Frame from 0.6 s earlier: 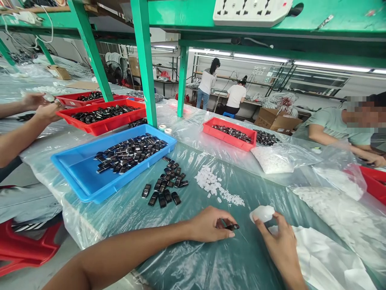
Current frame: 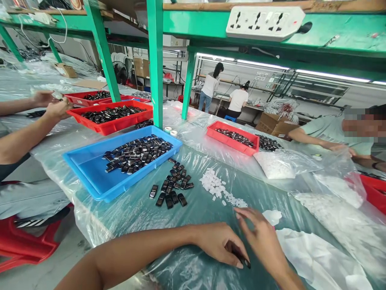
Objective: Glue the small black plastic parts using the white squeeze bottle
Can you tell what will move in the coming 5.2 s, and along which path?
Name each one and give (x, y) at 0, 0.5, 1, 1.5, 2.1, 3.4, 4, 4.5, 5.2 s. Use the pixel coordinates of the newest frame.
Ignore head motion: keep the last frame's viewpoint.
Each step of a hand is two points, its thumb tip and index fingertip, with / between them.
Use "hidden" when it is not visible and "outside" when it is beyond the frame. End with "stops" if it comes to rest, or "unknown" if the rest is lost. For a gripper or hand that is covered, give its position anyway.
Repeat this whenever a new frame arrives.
small black plastic part: (242, 259) (236, 242) (239, 221) (241, 214) (236, 202) (238, 217) (237, 217) (237, 216) (238, 213)
tiny white plastic piece: hidden (229, 199) (243, 219) (245, 213) hidden (243, 218) (242, 218) (242, 216) (242, 214)
left hand: (243, 271)/(255, 269) (248, 262)/(254, 257) (244, 225)/(244, 233) (247, 218)/(245, 227) (242, 208)/(239, 208) (245, 221)/(243, 228) (245, 222)/(246, 230) (244, 221)/(242, 232) (243, 219)/(244, 208)
right hand: (240, 216)/(233, 209) (233, 205)/(227, 201) (247, 222)/(244, 211) (251, 219)/(244, 207) (254, 218)/(250, 204) (250, 220)/(246, 213) (247, 224)/(247, 215) (247, 227)/(245, 216) (246, 226)/(245, 213)

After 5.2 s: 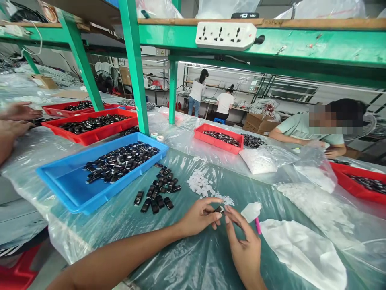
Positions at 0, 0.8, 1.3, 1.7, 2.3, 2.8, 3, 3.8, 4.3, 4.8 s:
small black plastic part: (219, 209) (208, 199) (205, 195) (177, 167) hidden hidden hidden hidden hidden hidden
small black plastic part: hidden hidden hidden hidden hidden (175, 178) (193, 177) (176, 183) (174, 187) hidden
left hand: (222, 214)/(224, 204) (210, 195)/(218, 192) (206, 189)/(213, 186) (177, 167)/(177, 159) (160, 164)/(164, 154) (180, 180)/(179, 178) (196, 174)/(197, 174) (182, 186)/(180, 188) (170, 170)/(168, 166) (194, 169)/(197, 172)

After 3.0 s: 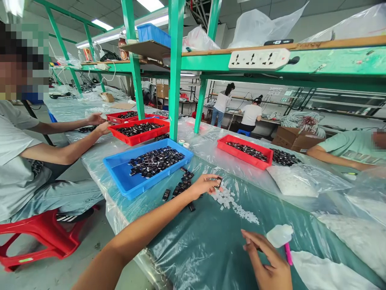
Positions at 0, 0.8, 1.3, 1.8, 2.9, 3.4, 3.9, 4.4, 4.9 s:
small black plastic part: (218, 183) (201, 186) (198, 190) hidden hidden hidden hidden hidden hidden
small black plastic part: hidden hidden hidden (220, 179) (204, 184) stops
small black plastic part: hidden hidden hidden hidden hidden hidden hidden (210, 179) (232, 198)
left hand: (222, 180)/(222, 181) (207, 190)/(205, 191) (196, 174)/(193, 170) (220, 176)/(222, 179) (193, 179)/(191, 178) (188, 175)/(187, 172) (192, 172)/(190, 169) (215, 182)/(215, 177) (236, 205)/(241, 199)
right hand: (250, 242)/(243, 233) (249, 243)/(242, 234) (249, 242)/(243, 233) (246, 246)/(239, 234) (244, 244)/(238, 233) (242, 244)/(236, 234) (240, 247)/(234, 236) (242, 246)/(234, 235) (243, 242)/(239, 230)

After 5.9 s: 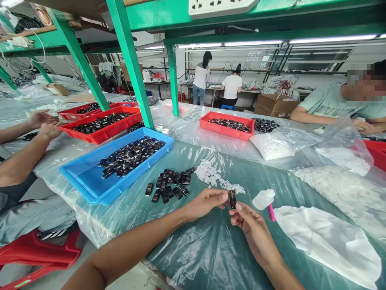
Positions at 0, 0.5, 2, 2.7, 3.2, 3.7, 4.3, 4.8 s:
white squeeze bottle: (264, 199) (264, 199) (264, 199) (265, 201) (267, 204) (262, 209) (258, 217) (257, 218)
small black plastic part: (233, 199) (217, 192) hidden hidden (221, 193) (224, 202) (224, 205) (225, 207)
left hand: (229, 196)/(238, 195) (223, 190)/(219, 191) unknown
right hand: (238, 205)/(232, 206) (234, 205)/(226, 205) (271, 204)/(274, 194) unknown

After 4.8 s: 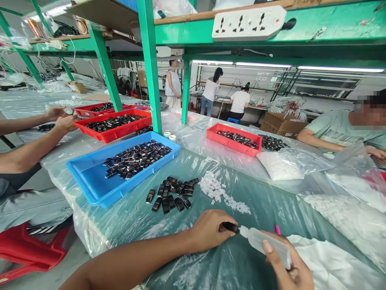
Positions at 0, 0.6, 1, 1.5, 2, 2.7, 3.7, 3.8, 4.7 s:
white squeeze bottle: (267, 246) (266, 247) (268, 248) (268, 247) (268, 247) (271, 248) (278, 241) (278, 239) (330, 156)

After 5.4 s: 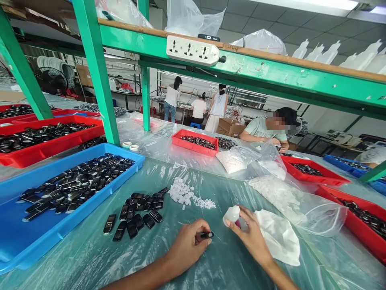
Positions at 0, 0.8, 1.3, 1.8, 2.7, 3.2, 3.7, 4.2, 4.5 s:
small black plastic part: (206, 235) (204, 231) (204, 233) (208, 246) (208, 240) (206, 234) (205, 227) (203, 226) (201, 222)
left hand: (211, 240)/(211, 237) (211, 236)/(214, 230) (215, 250)/(211, 242) (219, 261)/(212, 248) (215, 251)/(213, 241) (212, 243)/(214, 234) (211, 230)/(212, 240) (210, 229)/(202, 243) (207, 224)/(204, 239)
right hand: (231, 222)/(231, 212) (244, 214)/(248, 202) (219, 220)/(212, 213) (199, 202)/(198, 198) (197, 198)/(198, 192) (191, 199)/(192, 192) (213, 222)/(211, 214) (211, 227)/(208, 218) (212, 226)/(206, 215)

